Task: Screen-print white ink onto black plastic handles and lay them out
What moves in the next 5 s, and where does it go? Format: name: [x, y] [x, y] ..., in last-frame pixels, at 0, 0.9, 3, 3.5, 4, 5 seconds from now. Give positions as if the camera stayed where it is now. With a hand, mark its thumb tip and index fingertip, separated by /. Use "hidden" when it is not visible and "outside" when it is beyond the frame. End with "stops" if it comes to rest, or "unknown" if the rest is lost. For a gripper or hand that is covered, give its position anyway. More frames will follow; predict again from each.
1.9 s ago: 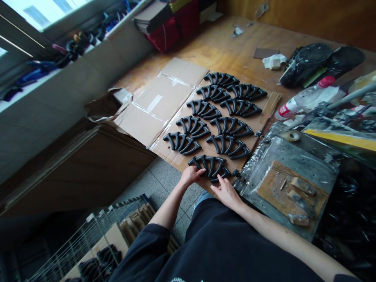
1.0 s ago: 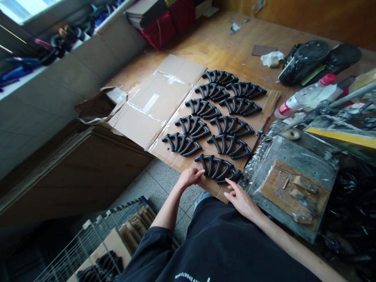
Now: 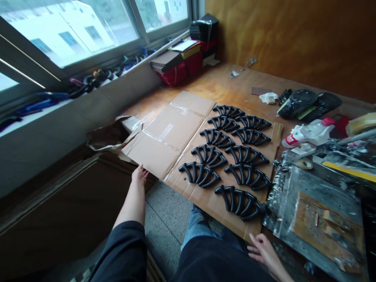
folded cardboard sheet: [191, 141] [155, 129] [173, 128] [187, 148] [210, 139] [227, 147]
left hand: [143, 163]/[145, 163] [126, 156]/[119, 160] [122, 167]/[133, 170] [179, 179]/[174, 179] [195, 185]/[191, 184] unknown
right hand: [248, 232]/[255, 240] [230, 185]/[235, 187] unknown

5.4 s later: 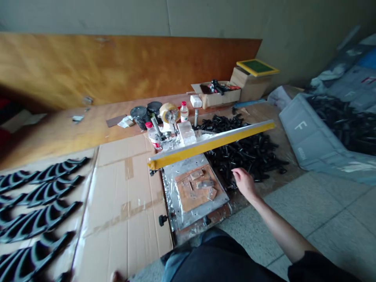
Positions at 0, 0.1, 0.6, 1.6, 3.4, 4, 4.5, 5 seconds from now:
folded cardboard sheet: [69, 225] [71, 223] [87, 214] stops
yellow-edged printing screen frame: [211, 142] [211, 142] [211, 142] [213, 172] [224, 142] [217, 136] [217, 136] [212, 179]
black plastic handle: hidden hidden hidden hidden [200, 180] [147, 208] [159, 221] [159, 221]
right hand: [235, 173]/[232, 173] [243, 174]/[242, 175] [223, 173]/[218, 169] [221, 156]/[217, 155] [213, 157]/[214, 158] [223, 169]/[222, 169] [211, 173]/[206, 170] unknown

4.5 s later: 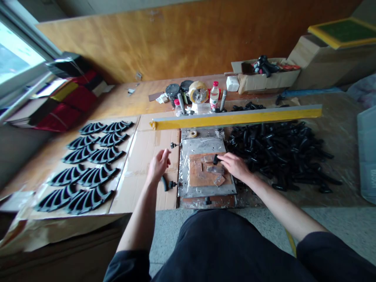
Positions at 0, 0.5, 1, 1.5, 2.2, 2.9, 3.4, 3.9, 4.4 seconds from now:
yellow-edged printing screen frame: [235, 117] [218, 164] [213, 163] [214, 163] [241, 120] [235, 118] [235, 118] [240, 117] [216, 165]
small ink-covered squeegee: [208, 115] [208, 115] [205, 161] [211, 172] hidden hidden hidden hidden [204, 140]
black plastic handle: [218, 160] hidden hidden hidden [210, 164] [184, 174] [155, 184] stops
black plastic handle: hidden hidden hidden hidden hidden hidden [232, 155] [208, 166] hidden
left hand: [167, 152]/[170, 157] [181, 162]/[187, 161] [191, 173]/[188, 166] [190, 172]/[187, 166] [170, 133]/[181, 132] unknown

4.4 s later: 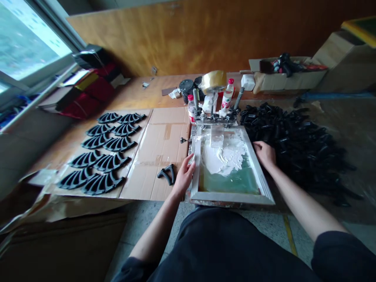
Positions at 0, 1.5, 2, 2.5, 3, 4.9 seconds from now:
yellow-edged printing screen frame: [227, 163] [258, 132] [255, 114] stops
black plastic handle: hidden [220, 163] [202, 173] [159, 179] stops
left hand: [195, 162]/[194, 156] [180, 127]/[193, 126] [200, 171]/[208, 176] [163, 177]/[166, 187] [171, 183]/[172, 194] [185, 176]/[185, 178]

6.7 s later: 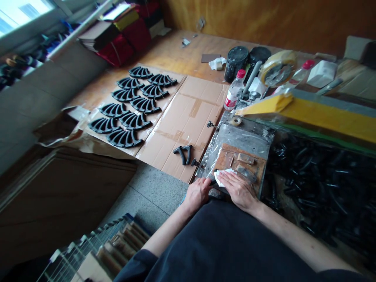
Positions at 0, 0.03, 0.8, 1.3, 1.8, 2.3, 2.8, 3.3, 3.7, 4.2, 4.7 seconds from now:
black plastic handle: [189, 154] [189, 154] [189, 154] [189, 154] [189, 154] [189, 154] [189, 154] [189, 154] [189, 154] [187, 151] [216, 174]
black plastic handle: [182, 154] [182, 154] [182, 154] [182, 154] [180, 153] [218, 174] [215, 173] [217, 173] [242, 175] hidden hidden
black plastic handle: [212, 179] [212, 179] [214, 177] [245, 182] hidden hidden hidden hidden hidden hidden hidden
white folded tissue: [223, 176] [222, 176] [225, 181] [268, 173] [253, 167] [227, 162] [224, 173] [224, 178] [280, 189] [256, 168] [218, 162]
left hand: [211, 187]/[209, 187] [211, 187]/[209, 187] [211, 187]/[210, 185] [240, 190]/[240, 184] [184, 155]/[181, 156] [215, 181]/[214, 181] [214, 181]/[214, 181] [214, 182]/[214, 181] [243, 184]/[242, 179] [190, 155]/[187, 156] [213, 183]/[214, 180]
right hand: [227, 183]/[214, 175] [226, 182]/[214, 174] [234, 181]/[224, 177] [274, 168]/[270, 162] [260, 164]/[256, 159] [232, 165]/[226, 157] [228, 181]/[216, 172] [233, 185]/[222, 179] [286, 179]/[275, 169] [263, 167]/[258, 161] [227, 170]/[219, 160]

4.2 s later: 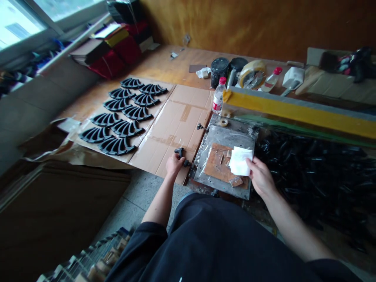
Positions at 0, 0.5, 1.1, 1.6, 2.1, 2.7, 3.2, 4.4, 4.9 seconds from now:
yellow-edged printing screen frame: [305, 108] [305, 108] [305, 108] [305, 108] [305, 108] [305, 108] [305, 108] [274, 161] [257, 165]
black plastic handle: [180, 154] [207, 173] [207, 173] [207, 173] [252, 183] hidden hidden hidden hidden
white folded tissue: [241, 161] [208, 160] [209, 166] [230, 184] [291, 186] [289, 172] [254, 169] hidden hidden
left hand: [183, 157]/[179, 158] [205, 180]/[206, 178] [204, 180]/[204, 180] [204, 180]/[205, 176] [251, 187]/[254, 180] [248, 165]/[248, 160] [248, 163]/[244, 165] [227, 153]/[232, 164] [213, 175]/[219, 181]
right hand: [246, 159]/[242, 155] [217, 166]/[209, 158] [216, 175]/[205, 168] [231, 178]/[225, 175] [299, 187]/[296, 181] [296, 172]/[290, 170] [262, 165]/[254, 156] unknown

